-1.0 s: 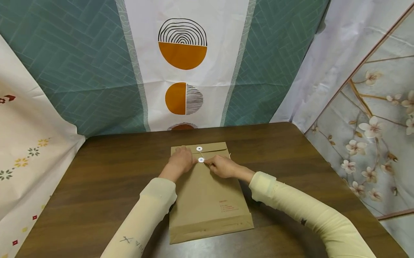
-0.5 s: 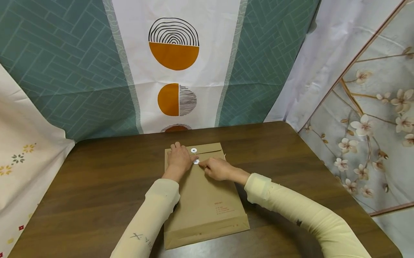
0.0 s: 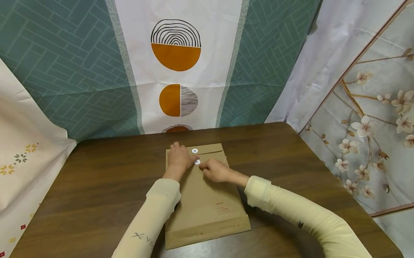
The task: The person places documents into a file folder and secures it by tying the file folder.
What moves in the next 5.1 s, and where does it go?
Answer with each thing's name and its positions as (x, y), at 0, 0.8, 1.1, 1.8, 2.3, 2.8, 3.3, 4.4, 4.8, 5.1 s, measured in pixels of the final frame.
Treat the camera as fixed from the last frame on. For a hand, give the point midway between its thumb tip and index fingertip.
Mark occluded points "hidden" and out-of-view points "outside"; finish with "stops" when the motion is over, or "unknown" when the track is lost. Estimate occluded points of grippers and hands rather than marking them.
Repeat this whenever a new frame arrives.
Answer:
thin white closure string: (200, 167) (189, 166) (188, 162) (192, 157) (194, 156) (194, 155) (196, 154) (200, 156) (199, 158) (197, 159)
left hand: (189, 155) (183, 160) (183, 160) (182, 162) (182, 163) (182, 162) (184, 162) (187, 162) stops
right hand: (203, 173) (186, 171) (187, 168) (190, 154) (188, 150) (193, 147) (200, 149) (206, 166) (203, 169) (199, 169)

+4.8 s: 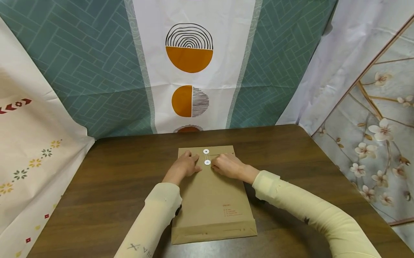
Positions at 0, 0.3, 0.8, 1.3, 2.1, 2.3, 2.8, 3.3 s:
thin white closure string: (210, 158) (208, 158) (202, 162) (203, 158) (208, 155) stops
right hand: (213, 169) (209, 169) (201, 167) (200, 158) (210, 158) (212, 160) (211, 166) (209, 168)

